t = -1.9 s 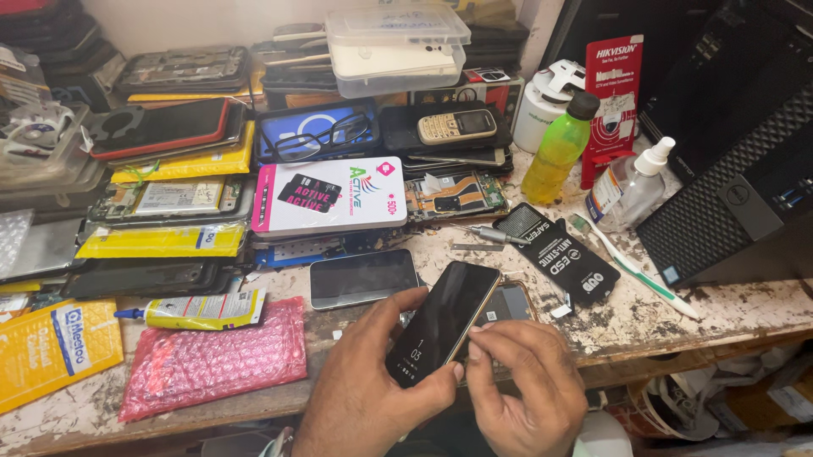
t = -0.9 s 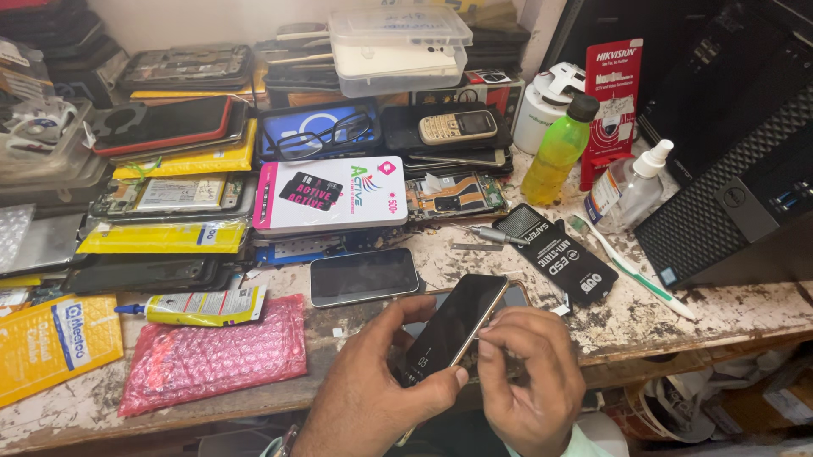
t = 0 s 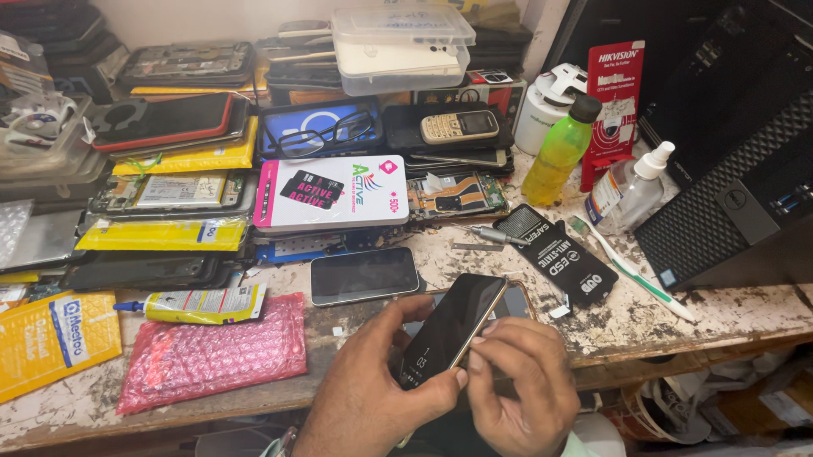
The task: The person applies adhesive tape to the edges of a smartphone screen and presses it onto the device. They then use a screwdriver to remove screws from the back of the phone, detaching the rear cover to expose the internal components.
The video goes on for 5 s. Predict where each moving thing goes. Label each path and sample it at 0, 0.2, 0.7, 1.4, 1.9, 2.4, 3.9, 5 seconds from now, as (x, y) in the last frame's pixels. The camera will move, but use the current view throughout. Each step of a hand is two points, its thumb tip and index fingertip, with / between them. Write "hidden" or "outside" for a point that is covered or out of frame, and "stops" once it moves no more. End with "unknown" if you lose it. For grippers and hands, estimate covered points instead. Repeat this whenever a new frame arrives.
gold-edged smartphone without back cover: (453, 330) (452, 329) (457, 329) (405, 308) (451, 317) (417, 294) (362, 306) (345, 321)
thin metal blade: (478, 246) (478, 246) (478, 246) (478, 246) (478, 246) (478, 246) (478, 246) (459, 247)
left hand: (456, 384)/(430, 298) (454, 382)/(427, 298) (452, 385)/(431, 305) (376, 310)/(420, 280) (426, 372)/(453, 282) (382, 299)/(390, 269) (403, 305)/(364, 271) (361, 315)/(346, 293)
right hand: (473, 347)/(482, 339) (468, 356)/(471, 340) (479, 370)/(472, 340) (509, 349)/(507, 323) (536, 329)/(503, 317) (458, 360)/(467, 335) (442, 362)/(446, 349) (469, 247)/(472, 240)

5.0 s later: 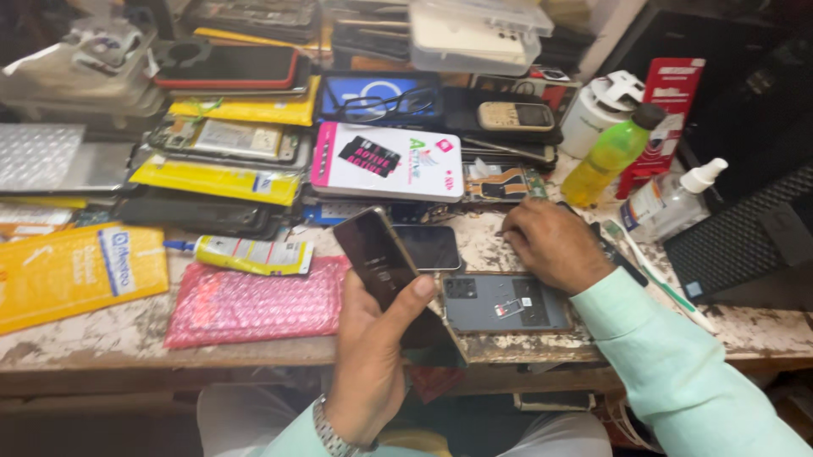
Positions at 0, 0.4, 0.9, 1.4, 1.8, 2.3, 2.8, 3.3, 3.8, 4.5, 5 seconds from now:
gold-edged smartphone without back cover: (399, 288) (401, 287) (407, 287) (408, 289) (405, 289) (397, 288) (397, 285) (406, 274) (424, 271) (431, 278) (439, 283)
thin metal blade: (500, 235) (510, 275) (479, 337) (477, 337) (476, 338) (469, 325) (460, 323) (530, 244) (549, 250) stops
left hand: (420, 284)/(399, 262) (420, 277)/(404, 251) (439, 285)/(407, 252) (441, 288)/(405, 255) (441, 288)/(404, 254) (441, 291)/(400, 259) (433, 286)/(395, 246) (439, 273)/(407, 239) (464, 272)/(430, 237) (477, 279)/(436, 244) (466, 277)/(442, 249)
right hand: (507, 237)/(510, 230) (517, 284)/(523, 271) (492, 354)/(489, 338) (490, 354)/(486, 338) (489, 354)/(485, 337) (475, 349)/(480, 331) (472, 345)/(473, 331) (532, 253)/(533, 242) (499, 315)/(495, 287) (490, 318)/(498, 295) (493, 303)/(499, 278)

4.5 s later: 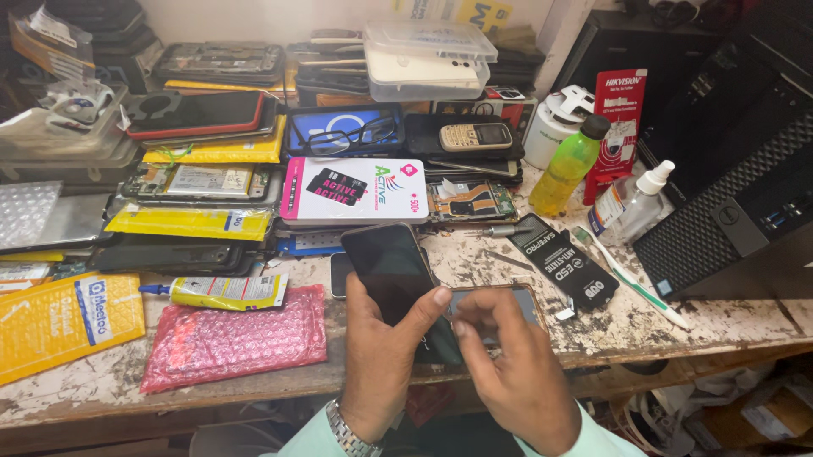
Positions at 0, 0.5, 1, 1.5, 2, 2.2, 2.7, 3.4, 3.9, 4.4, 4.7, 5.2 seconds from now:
gold-edged smartphone without back cover: (400, 294) (407, 299) (410, 300) (416, 297) (439, 296) (445, 289) (458, 287) (478, 291) (485, 299) (476, 292) (479, 291) (493, 241)
left hand: (440, 291)/(402, 261) (430, 291)/(409, 266) (432, 294)/(409, 271) (441, 295)/(415, 266) (464, 306)/(426, 254) (473, 303)/(435, 255) (478, 303)/(442, 258) (472, 316)/(443, 272) (469, 318)/(451, 284) (464, 315)/(457, 276) (467, 315)/(460, 282) (480, 242)/(431, 160)
right hand: (461, 328)/(467, 305) (459, 314)/(464, 289) (456, 308)/(465, 286) (460, 304)/(475, 278) (486, 269)/(476, 223) (498, 261)/(487, 228) (517, 265)/(515, 246) (544, 308)/(530, 266) (546, 323)/(525, 277) (542, 328)/(515, 282) (541, 337)/(505, 284) (542, 333)/(544, 315)

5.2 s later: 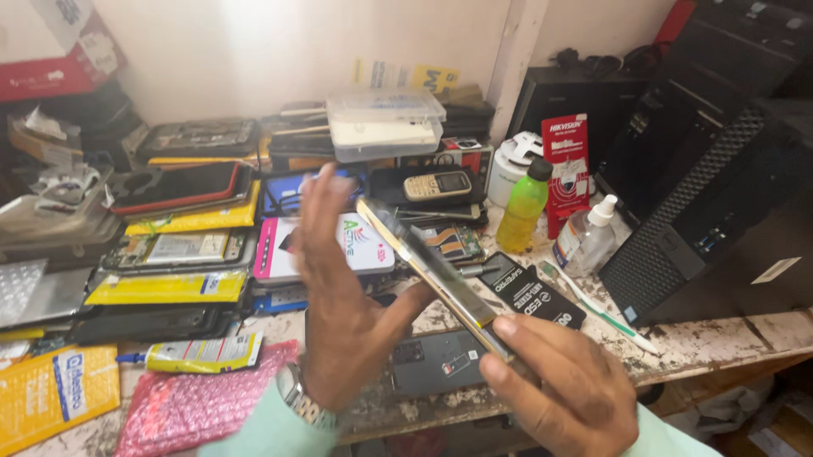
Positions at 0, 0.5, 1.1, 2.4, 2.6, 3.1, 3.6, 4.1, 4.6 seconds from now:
gold-edged smartphone without back cover: (438, 282) (379, 314) (382, 327) (393, 333) (394, 332) (394, 332) (397, 335) (402, 338) (405, 340)
left hand: (422, 284)/(375, 215) (324, 293)/(420, 285) (329, 308)/(421, 298) (339, 314)/(412, 294) (341, 314)/(416, 299) (339, 315)/(415, 297) (343, 318)/(418, 302) (349, 323)/(422, 305) (355, 325)/(423, 309)
right hand: (492, 365)/(480, 347) (434, 400)/(441, 371) (422, 409)/(425, 389) (430, 418)/(435, 405) (428, 417)/(435, 408) (429, 420)/(438, 405) (429, 423)/(436, 416) (430, 425)/(445, 418) (428, 430)/(436, 417)

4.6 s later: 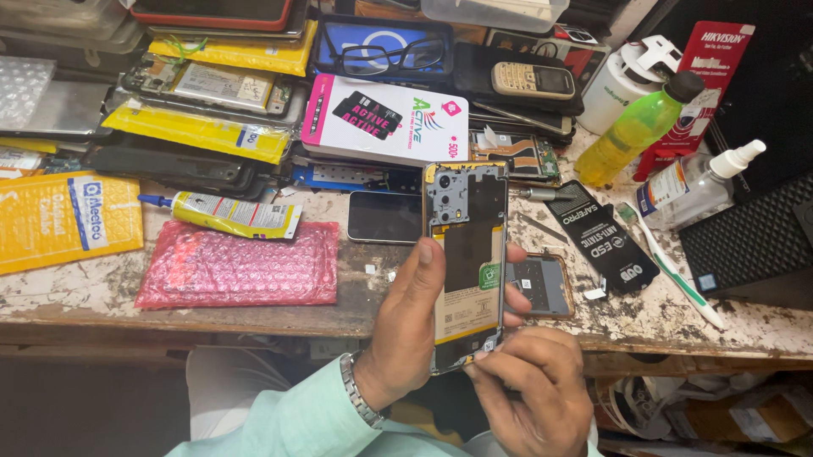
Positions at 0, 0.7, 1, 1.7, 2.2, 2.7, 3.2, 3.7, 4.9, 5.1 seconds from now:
gold-edged smartphone without back cover: (466, 267) (470, 267) (465, 264) (406, 206) (467, 166) (459, 169) (460, 173) stops
silver precision screwdriver: (542, 194) (542, 194) (542, 194) (542, 194) (535, 192) (596, 263) (530, 281) (531, 280) (539, 273) (559, 279)
left hand: (420, 240)/(498, 235) (443, 242)/(494, 223) (426, 238)/(480, 222) (354, 174)/(450, 166) (420, 132)/(516, 142) (416, 142)/(491, 137) (425, 148)/(491, 142) (430, 151)/(491, 141) (436, 150)/(493, 143) (426, 149)/(498, 144)
right hand: (466, 363)/(485, 355) (465, 358)/(474, 352) (471, 353)/(495, 353) (638, 237)/(638, 222) (538, 208)/(548, 191) (581, 275)/(595, 249) (524, 294)/(538, 266) (524, 291)/(534, 266) (535, 301)/(541, 283) (553, 298)/(567, 277)

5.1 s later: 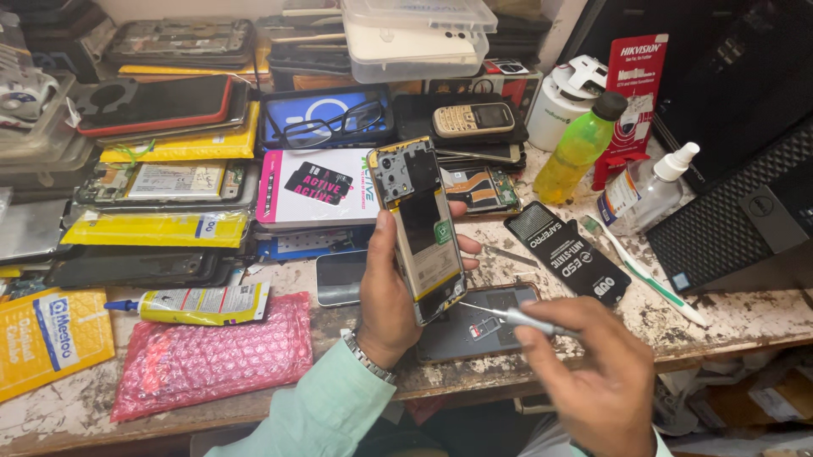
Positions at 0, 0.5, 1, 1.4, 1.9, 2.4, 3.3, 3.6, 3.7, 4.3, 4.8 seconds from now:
gold-edged smartphone without back cover: (419, 231) (421, 232) (431, 238) (433, 242) (451, 248) (461, 253) (461, 251) (448, 247) (446, 246) (437, 249) (438, 249)
silver precision screwdriver: (526, 320) (561, 338) (499, 369) (506, 365) (514, 373) (493, 380) (504, 392) (523, 380) (528, 374) (560, 341) (539, 343)
left hand: (375, 214)/(446, 196) (369, 209)/(457, 199) (379, 210)/(468, 208) (383, 213)/(466, 207) (397, 223)/(480, 217) (412, 230)/(477, 222) (406, 228)/(475, 222) (400, 224)/(473, 218) (396, 223)/(470, 215) (392, 223)/(463, 216) (394, 223)/(461, 213)
right hand: (527, 336)/(536, 313) (511, 327)/(519, 304) (498, 359)/(475, 319) (493, 342)/(481, 319) (481, 346)/(482, 327) (480, 352)/(475, 332) (484, 348)/(484, 339) (493, 354)/(502, 342) (521, 346)/(523, 351) (552, 341)/(591, 319) (526, 345)/(563, 324)

